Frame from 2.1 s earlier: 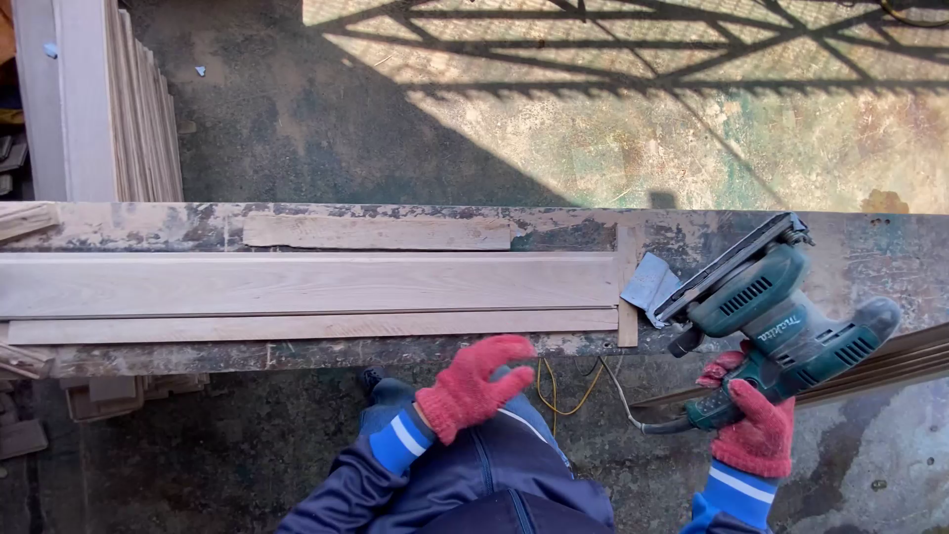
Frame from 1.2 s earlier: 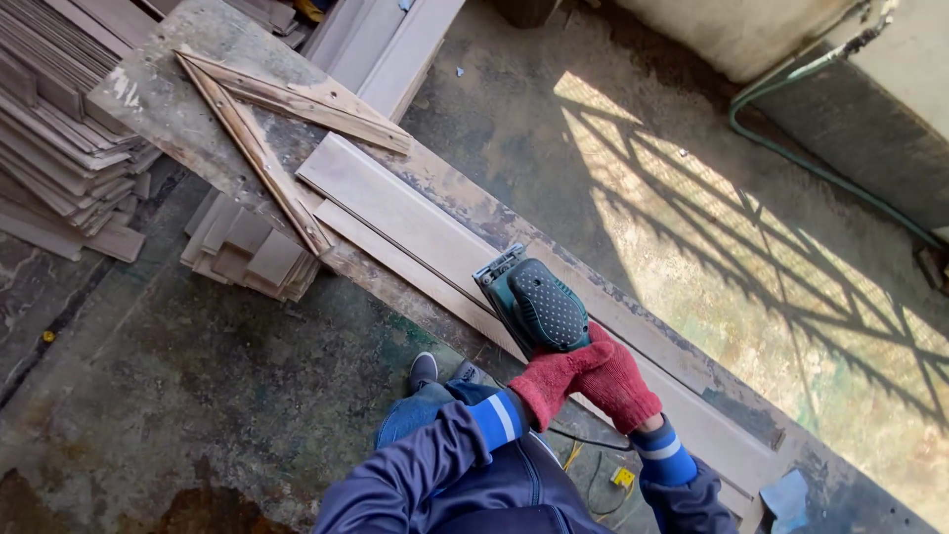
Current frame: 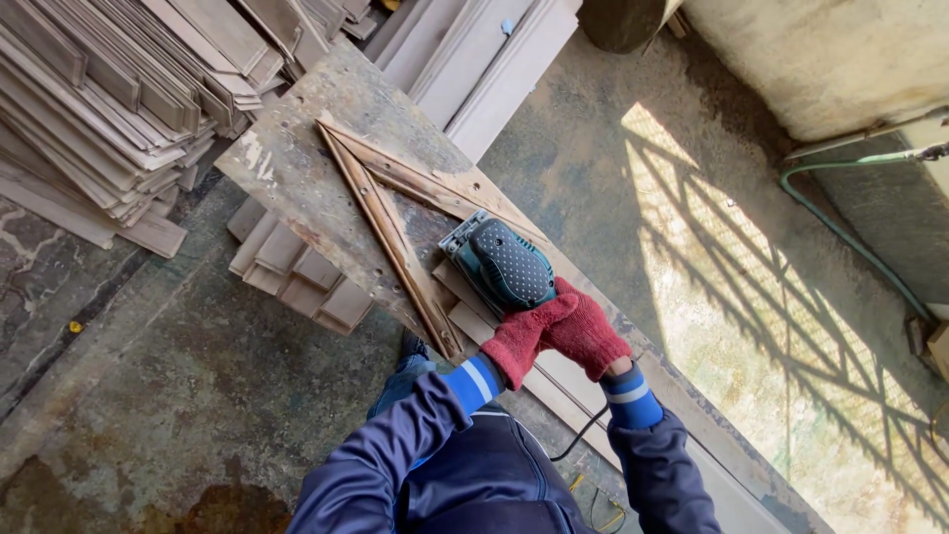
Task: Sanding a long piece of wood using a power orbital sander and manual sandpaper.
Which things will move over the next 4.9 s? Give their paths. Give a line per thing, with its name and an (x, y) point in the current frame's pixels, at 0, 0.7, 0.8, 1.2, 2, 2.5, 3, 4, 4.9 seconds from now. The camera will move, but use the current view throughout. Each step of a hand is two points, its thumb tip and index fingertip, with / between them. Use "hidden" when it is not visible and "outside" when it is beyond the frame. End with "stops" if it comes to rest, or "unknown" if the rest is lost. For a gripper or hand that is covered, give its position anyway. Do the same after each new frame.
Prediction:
teal orbital sander: (503, 266) (483, 253) (488, 251) (473, 276) (601, 364) (552, 331) (506, 305) (491, 303) (562, 342)
long pale wooden plank: (608, 390) (608, 390) (608, 390) (608, 390) (608, 390) (608, 390) (608, 390) (608, 390) (634, 420)
left hand: (576, 296)/(550, 293) (555, 285)/(538, 282) (556, 284)/(539, 280) (552, 302)/(532, 300) (668, 403)/(631, 402) (617, 368)/(597, 352) (574, 340)/(560, 331) (556, 349)/(546, 343) (456, 297)/(439, 300)
right hand: (547, 300)/(535, 288) (511, 308)/(513, 285) (509, 305)/(512, 284) (517, 313)/(512, 304) (631, 419)/(633, 402) (598, 384)/(591, 369) (551, 350)/(548, 337) (526, 352)/(527, 339) (538, 385)/(570, 386)

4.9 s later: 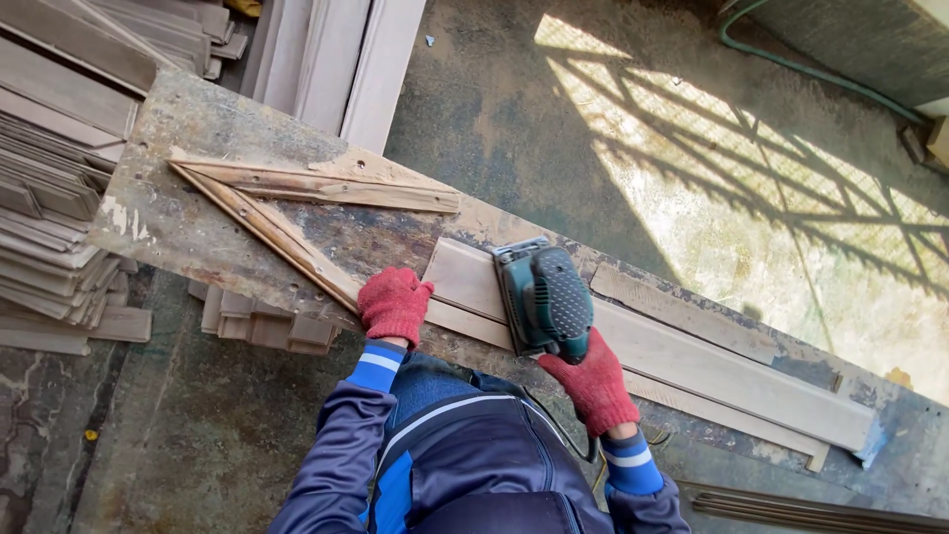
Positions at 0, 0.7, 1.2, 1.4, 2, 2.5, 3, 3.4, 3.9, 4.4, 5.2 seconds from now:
teal orbital sander: (544, 300) (637, 324) (551, 296) (594, 314) (662, 338) (524, 294) (578, 317) (685, 355) (595, 316) (426, 281) (524, 307)
long pale wooden plank: (645, 347) (647, 344) (657, 342) (655, 336) (621, 322) (610, 335) (624, 333) (627, 321) (592, 315) (551, 323) (570, 326)
left hand: (429, 284)/(414, 293) (428, 282)/(415, 290) (427, 284)/(414, 290) (422, 282)/(408, 286) (372, 242)/(365, 227) (372, 295)/(383, 258) (417, 284)/(376, 263) (429, 282)/(365, 241) (383, 269)/(302, 226) (277, 275)/(274, 248) (312, 290)/(306, 251)
right hand: (531, 353)/(566, 340) (615, 370)/(641, 371) (545, 352)/(578, 340) (581, 366)/(614, 357) (661, 404)/(679, 397) (538, 355)/(563, 328) (572, 376)/(604, 361) (675, 417)/(688, 413) (585, 372)/(618, 363) (440, 343)/(469, 315) (512, 367)/(550, 347)

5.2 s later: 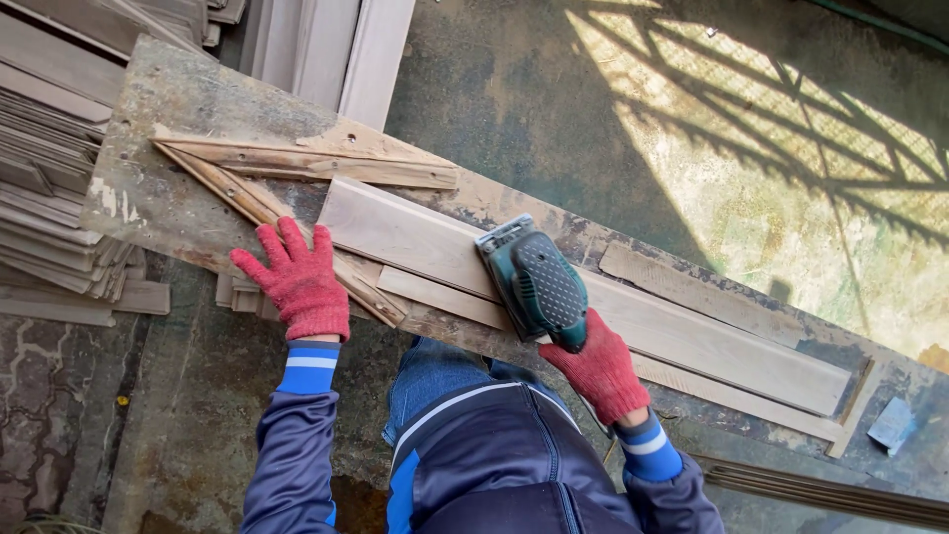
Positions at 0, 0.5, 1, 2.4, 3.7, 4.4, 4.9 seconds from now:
teal orbital sander: (535, 283) (709, 325) (645, 304) (612, 298) (675, 325) (808, 386) (719, 338)
long pale wooden plank: (586, 301) (601, 294) (615, 301) (627, 304) (611, 301) stops
left hand: (325, 270)/(318, 232) (348, 268)/(325, 231) (534, 292)/(508, 239) (512, 303)/(499, 238) stops
right hand: (523, 345)/(564, 323) (695, 383)/(711, 381) (637, 361)/(664, 348) (610, 356)/(635, 339) (674, 387)/(690, 365) (776, 423)/(796, 431) (726, 396)/(741, 371)

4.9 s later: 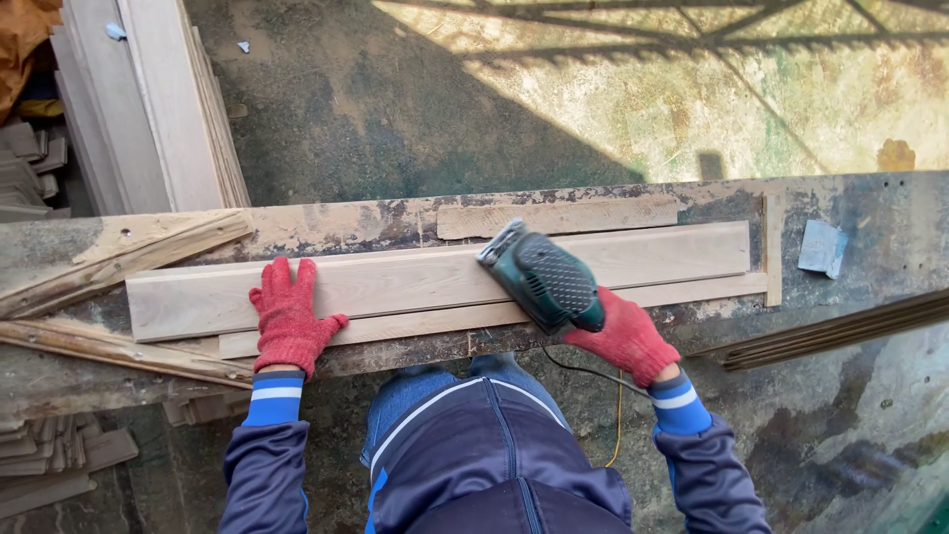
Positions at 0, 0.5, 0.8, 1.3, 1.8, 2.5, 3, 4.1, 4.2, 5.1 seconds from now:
teal orbital sander: (541, 277) (523, 279) (604, 277) (565, 264) (407, 273) (360, 292) (499, 264) (548, 266) (583, 261) (480, 286)
long pale wooden plank: (445, 277) (419, 279) (417, 280) (406, 288) (399, 292) (396, 286) (405, 284) (422, 276) (424, 275) (443, 280)
left hand: (349, 321)/(306, 263) (339, 311)/(305, 255) (332, 309)/(296, 253) (326, 313)/(294, 257) (237, 306)/(225, 266) (226, 300)/(233, 272) (239, 303)/(245, 276) (216, 294)/(198, 268) (231, 295)/(198, 270) (370, 300)/(362, 250)
right hand: (558, 334)/(581, 301) (570, 321)/(578, 284) (646, 317)/(655, 282) (608, 301)/(620, 273) (450, 306)/(461, 273) (399, 328)/(414, 295) (525, 316)/(548, 292) (603, 315)/(592, 273) (637, 311)/(626, 271) (537, 312)/(531, 282)

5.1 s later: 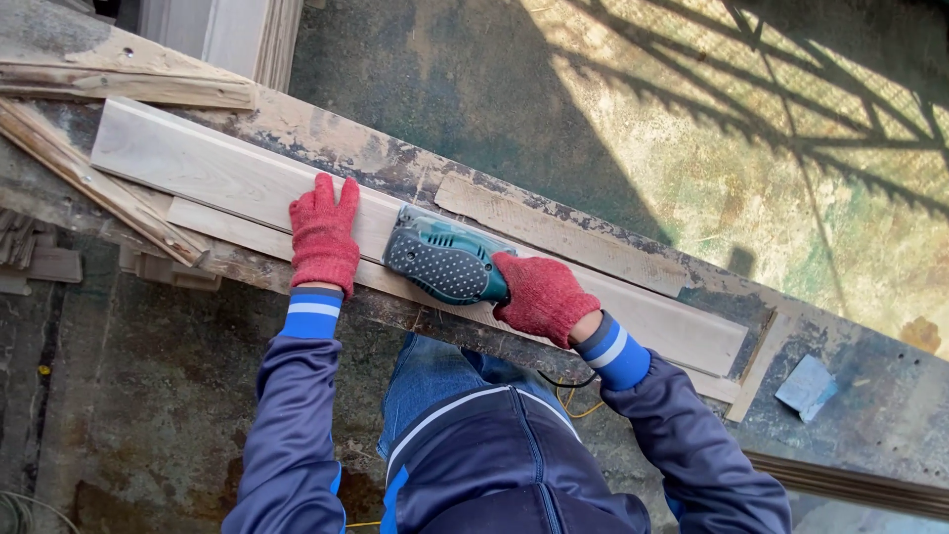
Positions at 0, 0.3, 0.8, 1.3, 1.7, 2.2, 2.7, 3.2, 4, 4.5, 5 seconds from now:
teal orbital sander: (445, 260) (486, 276) (633, 317) (559, 277) (479, 259) (618, 316) (707, 338) (631, 307) (758, 367) (720, 360) (766, 350)
long pale wooden plank: (423, 245) (418, 240) (423, 239) (425, 244) (422, 233) (422, 228) (431, 234) (431, 233) (436, 239) stops
left hand: (341, 235)/(351, 182) (345, 237)/(353, 184) (343, 235)/(350, 180) (338, 229)/(353, 182) (339, 226)/(353, 178) (336, 215)/(341, 164) (505, 242)/(475, 206) (490, 237)/(469, 207) (497, 241)/(471, 209) stops
right hand: (492, 309)/(500, 277) (523, 337)/(536, 305) (640, 383)/(667, 368) (578, 342)/(599, 317) (512, 322)/(527, 291) (639, 385)/(655, 357) (727, 404)/(747, 383) (665, 367)/(675, 334) (791, 426)/(803, 402) (773, 425)/(767, 381) (796, 412)/(811, 389)

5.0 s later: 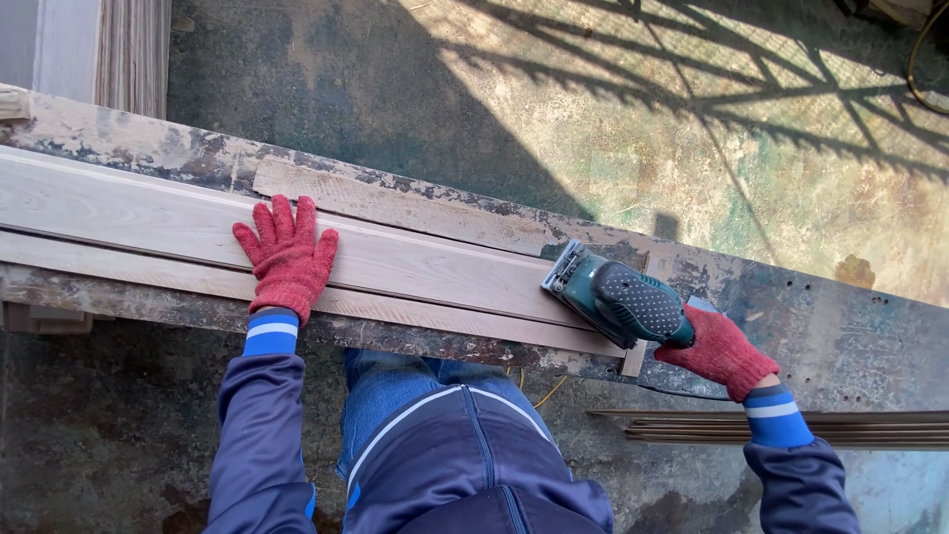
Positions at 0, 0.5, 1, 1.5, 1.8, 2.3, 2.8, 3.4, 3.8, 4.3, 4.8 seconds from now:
teal orbital sander: (617, 298) (578, 297) (531, 293) (630, 310) (621, 297) (497, 268) (346, 240) (283, 246) (317, 256) (431, 270) (572, 294)
long pale wooden plank: (276, 239) (275, 239) (274, 239) (282, 237) (275, 235) (252, 229) (258, 232) (186, 216) (186, 216) (234, 235) (256, 238)
left hand: (332, 229)/(303, 201) (333, 230)/(302, 202) (329, 229)/(299, 200) (335, 229)/(303, 199) (331, 229)/(299, 199) (325, 231)/(305, 201) (196, 233)/(178, 203) (269, 262)/(246, 209) (263, 295)/(247, 296) (264, 264)/(227, 230) (267, 265)/(229, 231)
right hand: (648, 355)/(666, 329) (616, 351)/(633, 327) (568, 344)/(580, 318) (659, 367)/(677, 348) (650, 355)/(669, 332) (526, 315)/(549, 296) (378, 291)/(395, 262) (322, 292)/(339, 269) (351, 311)/(369, 284) (454, 330)/(473, 301) (575, 354)/(607, 345)

